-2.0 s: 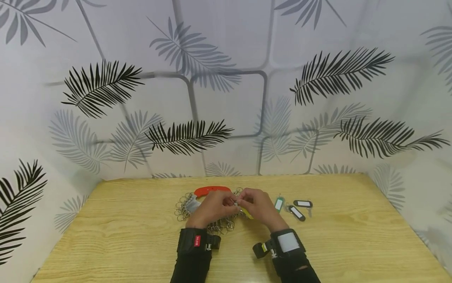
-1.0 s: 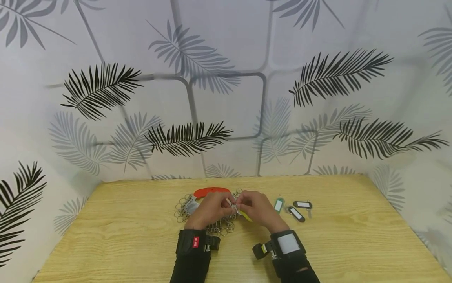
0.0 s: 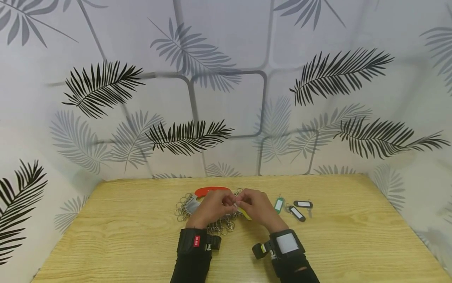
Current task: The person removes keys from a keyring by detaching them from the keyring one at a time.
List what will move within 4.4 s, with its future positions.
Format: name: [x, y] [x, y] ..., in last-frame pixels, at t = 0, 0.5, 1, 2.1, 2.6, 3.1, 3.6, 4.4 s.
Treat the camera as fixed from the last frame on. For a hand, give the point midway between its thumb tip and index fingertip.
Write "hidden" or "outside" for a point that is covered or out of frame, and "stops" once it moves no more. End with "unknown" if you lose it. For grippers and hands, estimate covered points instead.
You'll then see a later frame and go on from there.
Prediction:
yellow key tag with ring: [244, 213] [245, 214] [245, 215] [266, 209] [285, 215] [283, 219] stops
right hand: [237, 198] [238, 198] [238, 200] [260, 192] [276, 198] [281, 203] stops

